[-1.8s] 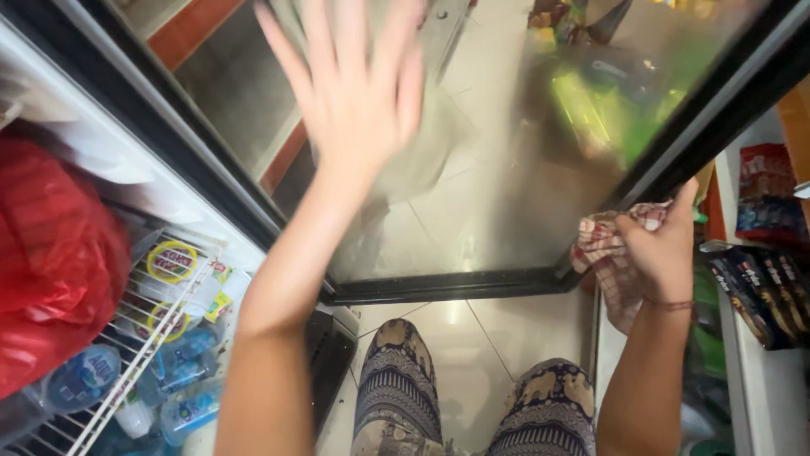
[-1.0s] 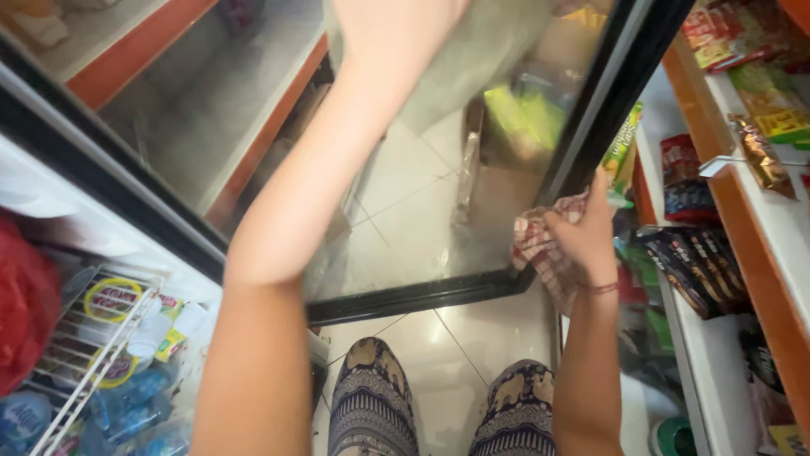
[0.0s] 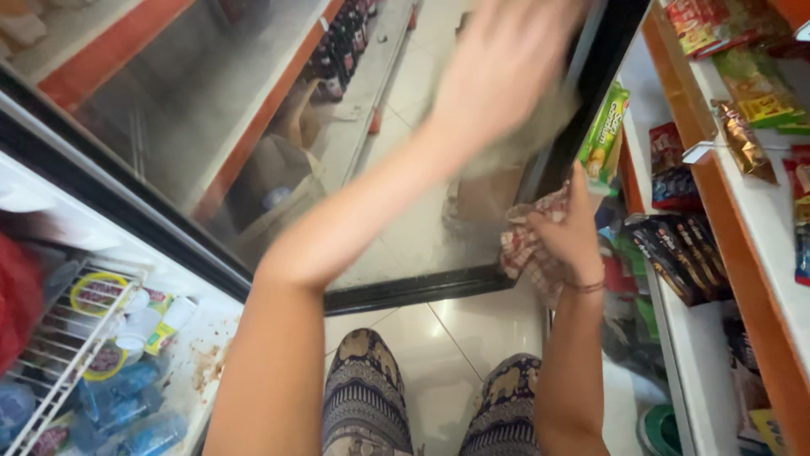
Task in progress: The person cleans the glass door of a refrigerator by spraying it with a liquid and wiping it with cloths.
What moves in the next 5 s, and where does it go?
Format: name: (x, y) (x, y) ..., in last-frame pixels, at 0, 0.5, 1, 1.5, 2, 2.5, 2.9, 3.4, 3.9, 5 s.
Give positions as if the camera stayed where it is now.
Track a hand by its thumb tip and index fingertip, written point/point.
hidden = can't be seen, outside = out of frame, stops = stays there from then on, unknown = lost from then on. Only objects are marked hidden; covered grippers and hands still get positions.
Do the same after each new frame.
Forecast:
olive green cloth: (435, 254) (427, 268) (325, 265) (461, 350) (560, 253) (550, 260) (548, 270) (565, 258) (641, 119) outside
red and white checkered cloth: (534, 241) (539, 248) (499, 280) (421, 320) (246, 263) (394, 195) (439, 258) outside hidden hidden
black-framed glass refrigerator door: (335, 120) (326, 153) (303, 175) (303, 175) (303, 175) (338, 184) (348, 169) outside hidden hidden
right hand: (534, 213)/(576, 157) (540, 222)/(569, 161) (500, 270)/(525, 253) (467, 328)/(453, 299) (559, 262)/(573, 233) (549, 260)/(552, 235) (549, 274)/(562, 243) (567, 260)/(566, 224) (660, 97)/(632, 66) outside

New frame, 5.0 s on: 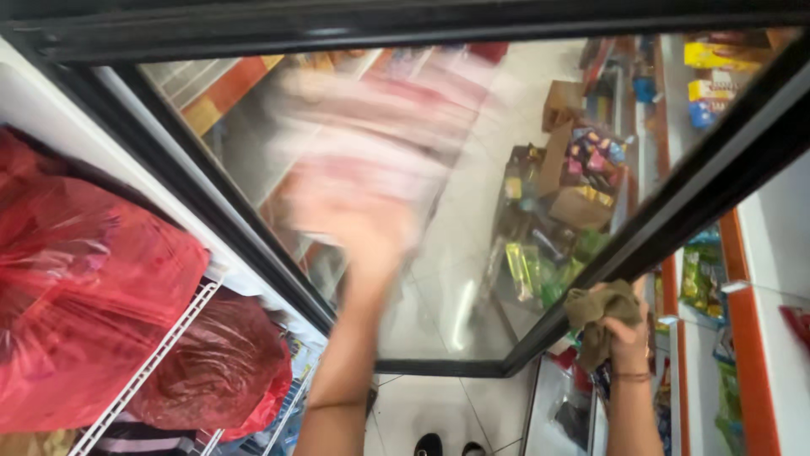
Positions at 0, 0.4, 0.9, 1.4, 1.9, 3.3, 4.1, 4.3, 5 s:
olive green cloth: (600, 317) (593, 319) (586, 318) (580, 310) (587, 305) outside outside outside outside
red and white checkered cloth: (373, 146) (654, 204) (632, 146) (353, 166) (360, 227) outside outside outside outside
black-framed glass refrigerator door: (437, 177) (444, 190) (464, 198) (451, 176) (428, 204) (431, 362) outside outside outside
left hand: (376, 190)/(346, 172) (615, 199)/(630, 164) (553, 170)/(514, 145) (376, 171)/(342, 156) (366, 252)/(353, 238) outside/(563, 455) outside outside outside
right hand: (604, 319)/(603, 289) (595, 322)/(589, 297) (584, 324)/(601, 281) (578, 312)/(630, 269) (584, 307)/(638, 278) outside/(595, 453) outside outside outside

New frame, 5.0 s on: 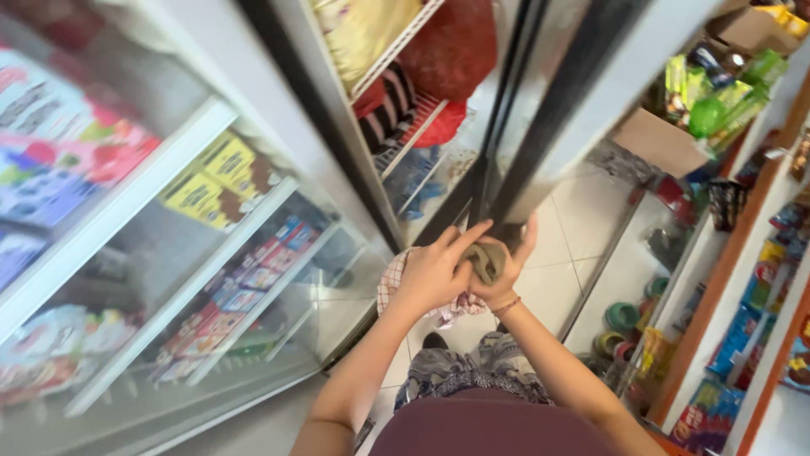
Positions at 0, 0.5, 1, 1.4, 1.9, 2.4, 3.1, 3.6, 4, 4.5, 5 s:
olive green cloth: (485, 261) (422, 221) (416, 218) (387, 280) outside outside outside outside outside outside outside
red and white checkered cloth: (418, 289) (376, 277) (384, 284) (403, 329) outside outside outside outside outside outside outside
black-framed glass refrigerator door: (557, 89) (440, 40) (433, 24) (433, 24) (433, 24) hidden hidden hidden hidden hidden hidden
left hand: (466, 264)/(488, 221) (408, 232)/(374, 180) (398, 231)/(378, 198) (360, 346)/(342, 345) outside outside outside outside outside outside outside
right hand: (465, 255)/(484, 235) (404, 223)/(426, 174) (404, 230)/(397, 206) (392, 288)/(379, 278) outside outside outside outside outside outside outside

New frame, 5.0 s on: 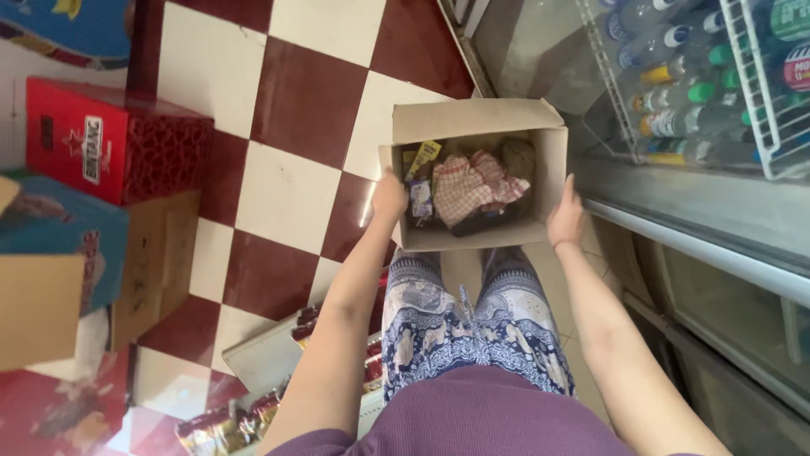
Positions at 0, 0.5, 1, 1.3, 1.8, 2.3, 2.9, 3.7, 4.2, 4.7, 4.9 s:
olive green cloth: (516, 158) (516, 149) (511, 143) (515, 146) (529, 161) (530, 171) (530, 175) (550, 246) (573, 294) (584, 321) (595, 334)
red and white checkered cloth: (472, 187) (472, 179) (463, 174) (468, 165) (480, 180) (482, 184) (479, 192) (506, 248) (530, 284) (545, 306) (556, 321)
open cardboard box with small drink cartons: (475, 175) (471, 173) (471, 170) (469, 169) (475, 183) (472, 183) (470, 184) (503, 245) (525, 284) (539, 303) (550, 319)
left hand: (401, 186)/(391, 173) (392, 168)/(390, 161) (397, 161)/(388, 158) (393, 133)/(389, 132) (399, 156)/(436, 125) (402, 140)/(442, 119) (407, 149)/(439, 130) (456, 193)/(478, 191) (512, 224)/(525, 231) (549, 246)/(559, 249) (553, 263)/(568, 267)
right hand: (558, 202)/(572, 170) (555, 168)/(573, 144) (509, 157)/(557, 151) (461, 157)/(498, 155) (444, 236)/(487, 241) (433, 237)/(464, 252) (410, 239)/(427, 250) (419, 273)/(437, 279) (447, 286)/(456, 294) (463, 290)/(469, 300) (474, 311)/(480, 322)

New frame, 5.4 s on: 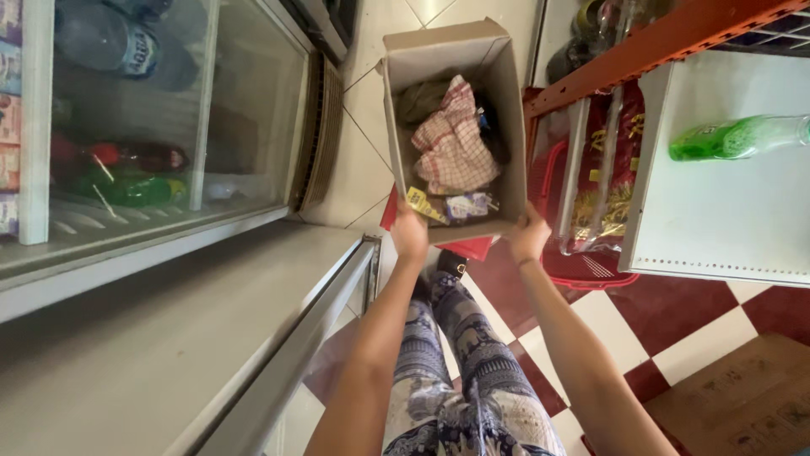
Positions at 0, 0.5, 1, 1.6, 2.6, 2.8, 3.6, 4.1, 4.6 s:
olive green cloth: (421, 101) (417, 118) (412, 96) (439, 15) outside outside outside outside outside
red and white checkered cloth: (453, 142) (446, 160) (446, 132) (475, 55) outside outside outside outside outside
open cardboard box with small drink cartons: (456, 133) (446, 154) (448, 132) (479, 61) outside outside outside outside outside
left hand: (416, 216)/(401, 197) (400, 230)/(384, 212) (405, 205)/(389, 185) (425, 124)/(412, 102) (426, 77)/(409, 43) (433, 11)/outside outside outside outside
right hand: (522, 221)/(522, 199) (514, 242)/(513, 218) (523, 209)/(522, 185) (543, 134)/(540, 114) (540, 93)/(549, 69) (553, 41)/(561, 13) outside outside outside

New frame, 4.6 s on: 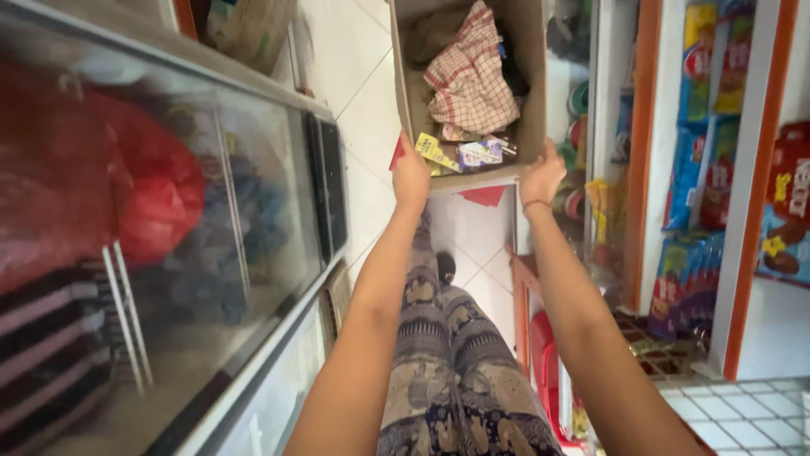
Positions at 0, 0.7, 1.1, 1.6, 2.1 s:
olive green cloth: (430, 35) outside outside outside outside
red and white checkered cloth: (471, 76) (470, 31) (474, 22) (482, 10) outside
open cardboard box with small drink cartons: (470, 79) (469, 23) (465, 22) (475, 16) (477, 19)
left hand: (418, 154)/(400, 129) (426, 120)/(401, 91) (416, 65)/(383, 2) outside outside
right hand: (542, 158)/(548, 136) (545, 120)/(554, 88) (545, 127)/(555, 95) (543, 107)/(564, 78) (467, 90)/(490, 112)

